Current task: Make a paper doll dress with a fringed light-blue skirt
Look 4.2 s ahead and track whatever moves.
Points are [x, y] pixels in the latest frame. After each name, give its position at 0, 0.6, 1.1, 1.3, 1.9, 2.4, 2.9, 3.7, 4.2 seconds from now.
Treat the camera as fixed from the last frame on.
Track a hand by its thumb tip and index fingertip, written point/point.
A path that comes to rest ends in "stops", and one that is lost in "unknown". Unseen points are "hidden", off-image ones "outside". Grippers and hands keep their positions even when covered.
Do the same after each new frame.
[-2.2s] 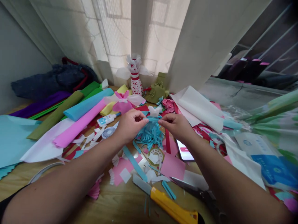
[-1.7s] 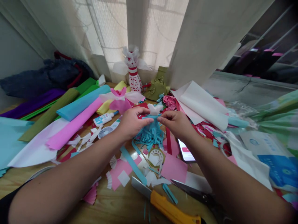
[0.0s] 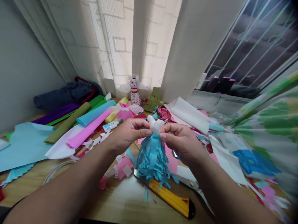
paper doll dress with fringed light-blue skirt: [153, 153] [150, 161] [149, 162] [148, 161] [148, 159] [147, 161] [147, 173] [145, 171] [143, 172]
narrow light-blue paper strip: [156, 135] [149, 141] [148, 142] [148, 142] [155, 144] [151, 143] [152, 147] [156, 150] [156, 150]
left hand: [153, 132]/[153, 132] [146, 138]/[149, 142] [148, 143]/[146, 148] [147, 141]/[148, 146] [144, 139]/[146, 141] [142, 140]/[145, 142] [142, 142]/[143, 144] [142, 149]/[137, 145] [143, 150]/[138, 144]
right hand: [159, 135]/[161, 138] [151, 142]/[150, 144] [149, 142]/[149, 145] [150, 142]/[151, 144] [162, 136]/[157, 127] [154, 141]/[155, 144] [154, 143]/[150, 143] [151, 148]/[145, 144] [147, 148]/[149, 150]

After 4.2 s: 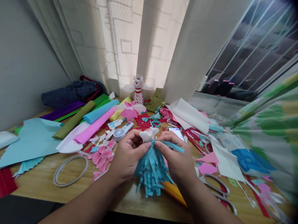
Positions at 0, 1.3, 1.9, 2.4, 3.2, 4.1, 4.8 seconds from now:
paper doll dress with fringed light-blue skirt: [151, 163] [150, 131] stops
narrow light-blue paper strip: [164, 144] [152, 123] [152, 128] [151, 135] [143, 134] [142, 130] [145, 127]
left hand: [152, 143]/[147, 138] [148, 124]/[147, 119] [148, 127]/[146, 132] [151, 130]/[147, 135] [145, 129]/[143, 132] [142, 129]/[141, 130] [143, 127]/[143, 127]
right hand: [156, 141]/[157, 144] [157, 123]/[158, 125] [156, 129]/[157, 129] [151, 135]/[152, 134] [153, 128]/[152, 126] [157, 122]/[158, 124] [161, 124]/[163, 125]

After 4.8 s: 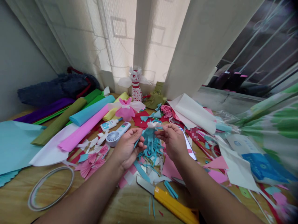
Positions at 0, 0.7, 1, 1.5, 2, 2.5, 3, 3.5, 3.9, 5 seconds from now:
narrow light-blue paper strip: [143, 132] [147, 138] [150, 141] [151, 132] [147, 120] [154, 115] [159, 129] [164, 167] [163, 175] [163, 176]
left hand: [141, 132]/[141, 132] [151, 135]/[146, 138] [152, 134]/[147, 139] [146, 133]/[141, 138] [140, 120]/[137, 121] [149, 116]/[152, 113] [151, 134]/[154, 139] [159, 168]/[159, 169] [151, 177]/[151, 181] [154, 175]/[150, 186]
right hand: [163, 127]/[165, 129] [158, 136]/[159, 139] [156, 140]/[156, 143] [161, 132]/[162, 134] [160, 121]/[158, 119] [161, 117]/[159, 117] [168, 128]/[165, 127] [169, 167]/[168, 163] [179, 175]/[182, 176] [176, 175]/[171, 173]

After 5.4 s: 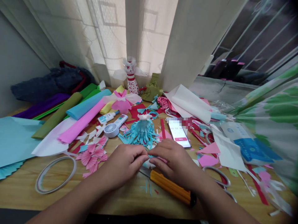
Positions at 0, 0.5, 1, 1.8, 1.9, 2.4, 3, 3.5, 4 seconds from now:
paper doll dress with fringed light-blue skirt: [143, 130] [143, 130] [143, 130] [143, 130] [143, 130] [145, 136] [146, 137] [145, 136] [141, 135]
narrow light-blue paper strip: [150, 157] [145, 107] [143, 120] [144, 124] [144, 124] [146, 126] [146, 126] [143, 129] [143, 123]
left hand: [148, 157]/[146, 165] [134, 107]/[133, 110] [135, 119]/[135, 122] [142, 126]/[140, 129] [143, 125]/[142, 129] [145, 126]/[142, 131] [144, 130]/[144, 132] [141, 132]/[147, 132] [139, 123]/[137, 120]
right hand: [152, 159]/[149, 156] [155, 108]/[154, 111] [151, 120]/[150, 121] [149, 123]/[146, 123] [149, 123]/[146, 123] [147, 121]/[147, 125] [149, 127]/[145, 124] [145, 128]/[142, 126] [146, 125]/[145, 126]

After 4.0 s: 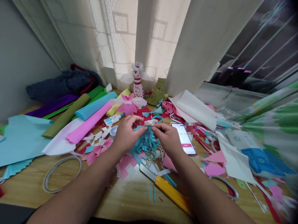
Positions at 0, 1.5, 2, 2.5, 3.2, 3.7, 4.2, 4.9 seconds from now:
left hand: [146, 128]/[143, 124] [150, 129]/[149, 133] [150, 129]/[148, 131] [148, 129]/[145, 131] [148, 130]/[140, 128] [145, 129]/[144, 130] [143, 126]/[140, 129] [154, 124]/[153, 124]
right hand: [152, 129]/[151, 131] [148, 131]/[152, 138] [153, 133]/[147, 129] [151, 130]/[149, 132] [148, 131]/[147, 131] [152, 130]/[152, 130] [155, 126]/[157, 127] [155, 125]/[157, 127]

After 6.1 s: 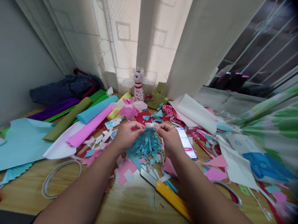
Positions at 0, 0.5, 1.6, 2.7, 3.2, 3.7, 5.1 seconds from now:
paper doll dress with fringed light-blue skirt: [147, 141] [147, 141] [147, 141] [147, 141] [148, 143] [150, 144] [150, 187]
narrow light-blue paper strip: [149, 129] [150, 129] [148, 130] [147, 130] [148, 131] [152, 131] [152, 157]
left hand: [145, 130]/[143, 132] [145, 131]/[142, 130] [145, 134]/[144, 130] [142, 131]/[140, 133] [143, 135]/[140, 134] [148, 133]/[142, 140] [150, 158]/[144, 164]
right hand: [155, 128]/[158, 130] [155, 128]/[158, 130] [157, 132]/[157, 128] [155, 129]/[156, 131] [156, 129]/[157, 130] [159, 128]/[160, 130] [157, 156]/[157, 159]

